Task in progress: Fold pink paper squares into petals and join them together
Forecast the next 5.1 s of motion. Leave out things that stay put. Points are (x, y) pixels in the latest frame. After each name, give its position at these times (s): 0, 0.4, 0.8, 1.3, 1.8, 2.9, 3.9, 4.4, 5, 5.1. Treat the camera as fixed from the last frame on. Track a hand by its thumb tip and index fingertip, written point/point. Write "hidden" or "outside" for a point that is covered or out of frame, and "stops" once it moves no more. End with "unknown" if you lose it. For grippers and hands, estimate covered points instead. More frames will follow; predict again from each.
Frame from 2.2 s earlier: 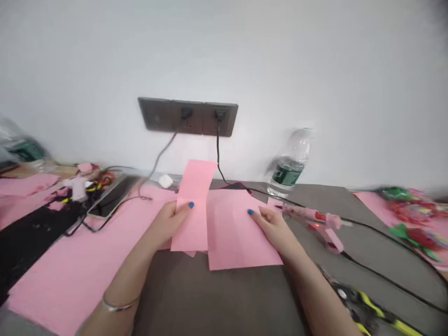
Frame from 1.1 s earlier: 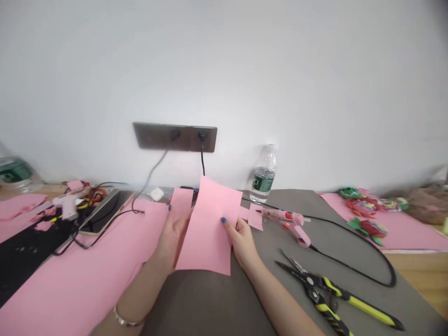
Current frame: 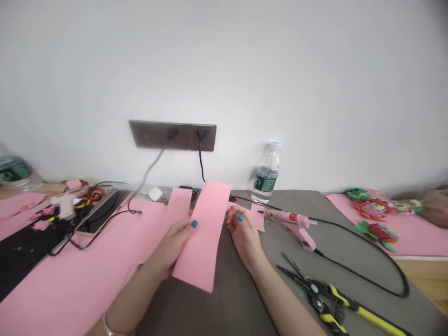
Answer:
creased pink paper sheet: (204, 237) (200, 306) (200, 326) (208, 316) (205, 303) (223, 308) (260, 272) (204, 230) (216, 235) (213, 235)
left hand: (202, 222)/(209, 229) (205, 282)/(202, 300) (203, 302)/(181, 295) (209, 286)/(189, 291) (210, 276)/(186, 284) (206, 284)/(187, 276) (226, 272)/(234, 250) (197, 219)/(202, 217) (221, 246)/(207, 210) (213, 235)/(205, 211)

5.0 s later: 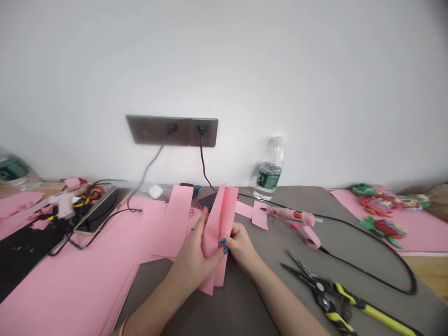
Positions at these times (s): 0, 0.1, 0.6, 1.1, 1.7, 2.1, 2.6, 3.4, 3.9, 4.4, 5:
creased pink paper sheet: (218, 233) (216, 233) (214, 235) (224, 238) (218, 236) (202, 266) (204, 305) (204, 276) (203, 252) (203, 270) (214, 268)
left hand: (224, 245)/(208, 208) (215, 234)/(207, 208) (201, 215)/(208, 222) (214, 230)/(215, 232) (209, 229)/(201, 247) (199, 241)/(184, 258) (202, 277)/(185, 283) (194, 252)/(175, 262) (195, 242)/(190, 253) (206, 253)/(184, 269) (183, 229)/(178, 254)
right hand: (215, 237)/(217, 240) (221, 231)/(218, 235) (226, 217)/(217, 214) (225, 225)/(219, 219) (220, 225)/(220, 216) (251, 200)/(233, 203) (207, 274)/(204, 282) (258, 252)/(261, 256) (228, 218)/(239, 233) (232, 212)/(234, 227) (229, 217)/(232, 225)

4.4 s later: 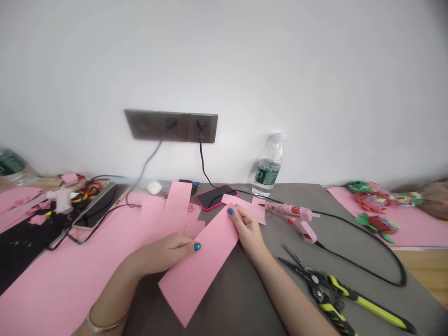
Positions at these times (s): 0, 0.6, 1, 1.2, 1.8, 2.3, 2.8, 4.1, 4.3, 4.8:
creased pink paper sheet: (202, 263) (212, 262) (198, 266) (197, 266) (205, 280) (221, 280) (224, 279) (217, 298) (218, 297) (218, 281)
left hand: (205, 247)/(182, 262) (181, 223)/(177, 248) (210, 237)/(201, 247) (208, 230)/(199, 251) (215, 227)/(227, 237) (218, 235)/(224, 229) (208, 242)/(209, 230) (212, 252)/(199, 262) (211, 251)/(203, 262) (200, 221)/(191, 230)
right hand: (230, 208)/(232, 222) (227, 212)/(230, 220) (223, 215)/(229, 222) (223, 215)/(230, 222) (219, 227)/(222, 231) (217, 224)/(212, 228) (229, 214)/(227, 222) (209, 251)/(220, 260) (211, 248)/(221, 258) (223, 218)/(223, 227)

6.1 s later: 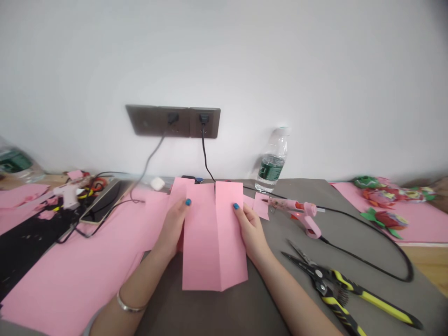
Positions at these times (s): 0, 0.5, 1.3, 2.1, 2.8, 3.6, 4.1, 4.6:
creased pink paper sheet: (216, 237) (215, 236) (217, 236) (215, 238) (217, 239) (220, 234) (213, 228) (214, 229)
left hand: (192, 199)/(196, 211) (200, 207)/(201, 212) (202, 211)/(199, 217) (209, 217)/(210, 215) (206, 216)/(205, 214) (204, 218)/(201, 223) (205, 212)/(203, 213) (203, 215)/(200, 223)
right hand: (233, 204)/(225, 207) (238, 204)/(236, 219) (237, 203)/(233, 217) (225, 214)/(219, 216) (229, 208)/(222, 215) (228, 206)/(225, 214) (231, 205)/(223, 210) (227, 206)/(225, 216)

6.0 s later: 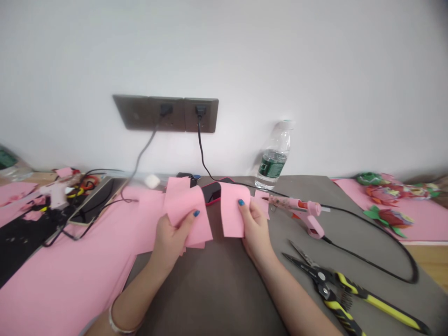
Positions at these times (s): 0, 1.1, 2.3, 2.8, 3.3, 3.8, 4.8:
creased pink paper sheet: (189, 215) (186, 200) (214, 258) (210, 243) (219, 240) (212, 216) (209, 218)
pink paper strip: (234, 210) (208, 201) (222, 244) stops
left hand: (197, 211)/(194, 213) (184, 210)/(189, 204) (205, 231)/(195, 246) (200, 224)/(207, 229) (196, 222)/(193, 241) (189, 209)/(197, 218) (197, 217)/(196, 224)
right hand: (239, 199)/(232, 195) (235, 208)/(235, 203) (213, 228)/(212, 232) (228, 213)/(230, 219) (224, 214)/(225, 228) (219, 217)/(224, 226) (218, 217)/(224, 221)

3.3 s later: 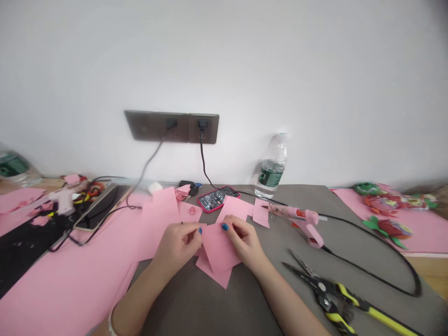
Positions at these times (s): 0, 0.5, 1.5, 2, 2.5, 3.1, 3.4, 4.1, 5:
creased pink paper sheet: (221, 247) (214, 223) (210, 225) (208, 223) (210, 221) (209, 222) (211, 229) (205, 244) (216, 249)
left hand: (198, 229)/(195, 248) (192, 216)/(199, 225) (199, 224)/(198, 230) (198, 223)/(204, 219) (197, 223)/(199, 224) (196, 220)/(185, 231) (203, 222)/(200, 213) (205, 223)/(209, 223) (207, 228)/(206, 231)
right hand: (225, 221)/(226, 236) (220, 224)/(225, 234) (219, 224)/(225, 228) (217, 226)/(220, 230) (222, 221)/(220, 221) (220, 226)/(224, 229) (221, 225)/(216, 227) (222, 234)/(219, 238) (228, 224)/(219, 229)

